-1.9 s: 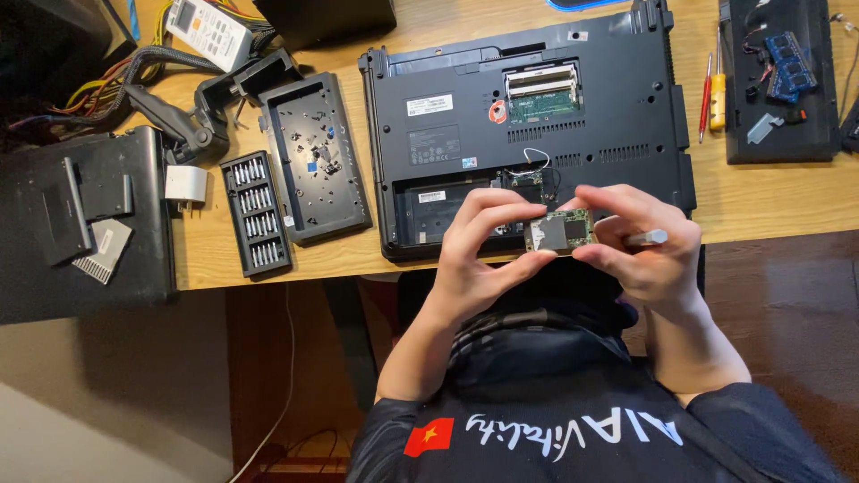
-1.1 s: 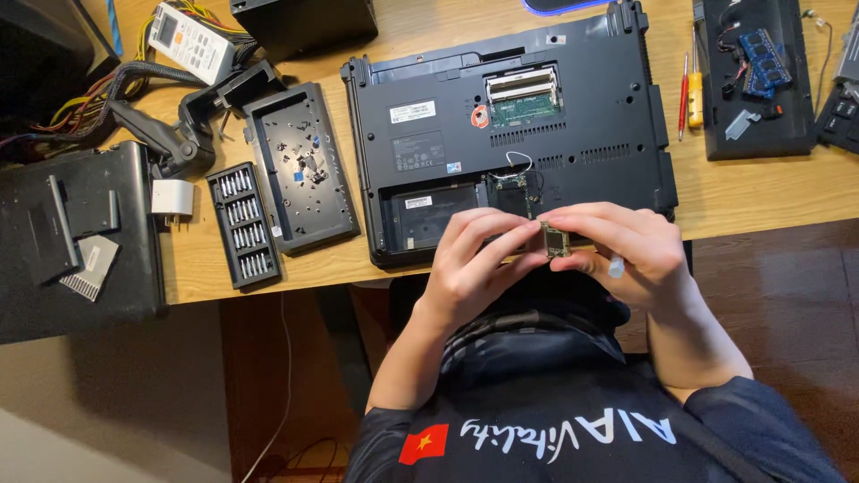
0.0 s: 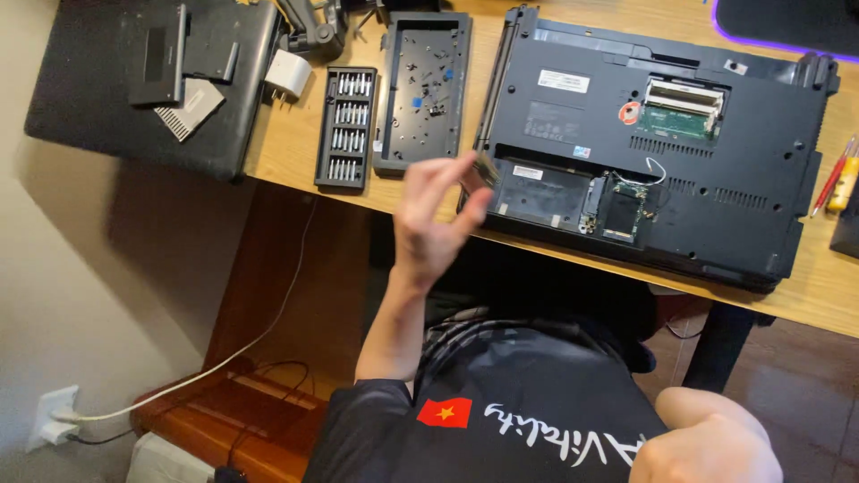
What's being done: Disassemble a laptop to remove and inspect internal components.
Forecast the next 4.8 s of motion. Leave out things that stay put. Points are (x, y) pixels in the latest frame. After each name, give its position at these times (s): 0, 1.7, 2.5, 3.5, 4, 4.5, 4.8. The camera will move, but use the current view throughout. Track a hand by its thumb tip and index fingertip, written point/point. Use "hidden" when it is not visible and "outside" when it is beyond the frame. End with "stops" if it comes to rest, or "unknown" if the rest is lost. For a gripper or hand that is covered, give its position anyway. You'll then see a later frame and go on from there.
small green wireless card: (481, 172) (560, 199) (688, 278) outside stops
silver precision screwdriver: hidden hidden (686, 319) (838, 251) (792, 162) (805, 158) (812, 152)
left hand: (489, 195)/(472, 156) (529, 213)/(521, 177) (604, 281)/(622, 247) outside unknown
right hand: outside outside (630, 298)/(649, 276) (794, 242)/(806, 233) (770, 165)/(772, 162) (782, 156)/(778, 158) (786, 150)/(783, 152)

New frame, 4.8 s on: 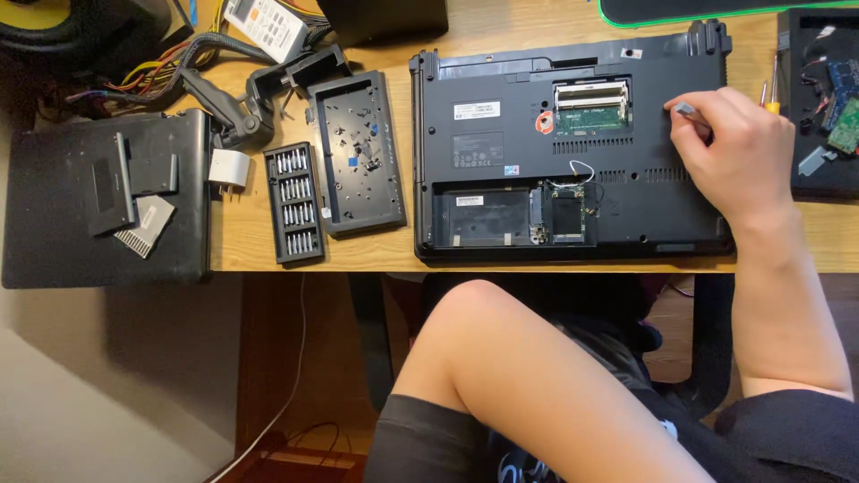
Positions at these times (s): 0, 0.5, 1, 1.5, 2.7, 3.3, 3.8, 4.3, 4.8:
silver precision screwdriver: (689, 113) (682, 112) (741, 135) outside (303, 238) (256, 213) (268, 231) stops
right hand: (679, 112)/(677, 115) (678, 119)/(676, 121) (725, 135)/(723, 125) outside (602, 211)/(600, 200) (596, 211)/(590, 207) (739, 225)/(741, 211) (774, 256)/(789, 209) (748, 243)/(746, 199)

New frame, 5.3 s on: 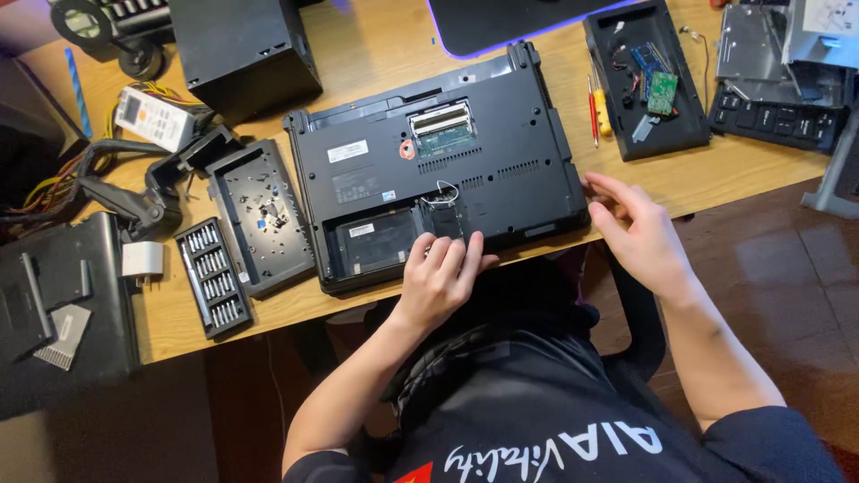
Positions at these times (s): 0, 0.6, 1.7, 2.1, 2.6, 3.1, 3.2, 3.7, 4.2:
partly disassembled HP laptop: (438, 170) (441, 173) (451, 171) (484, 161) (401, 144) (367, 174) (388, 173) (432, 201) (443, 200)
left hand: (492, 256)/(477, 233) (489, 258)/(476, 234) (459, 253)/(453, 192) (466, 271)/(427, 196) (427, 240)/(389, 193) (398, 265)/(396, 238) (416, 269)/(416, 255) (434, 279)/(415, 257) (431, 277)/(437, 260)
right hand: (594, 208)/(592, 174) (525, 73)/(534, 49) (576, 31)/(574, 23) (625, 39)/(615, 19) (493, 159)/(488, 80) (493, 169)/(495, 106) (506, 163)/(509, 104) (516, 149)/(530, 103) (525, 137)/(528, 102)

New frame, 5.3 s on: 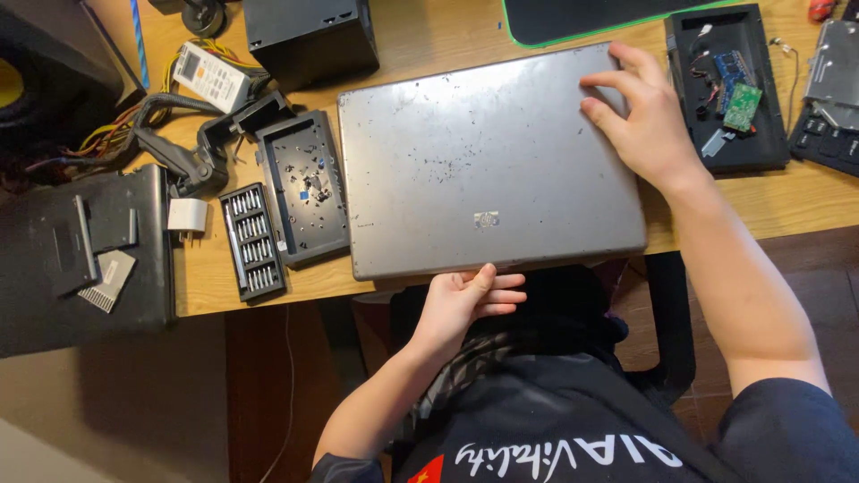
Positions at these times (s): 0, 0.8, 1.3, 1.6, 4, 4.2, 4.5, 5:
left hand: (487, 264)/(506, 269) (497, 293)/(502, 274) (523, 284)/(518, 236) (530, 266)/(529, 227) (537, 273)/(536, 225) stops
right hand: (585, 109)/(588, 85) (522, 267)/(502, 229) (531, 264)/(519, 233) (538, 250)/(527, 217) unknown

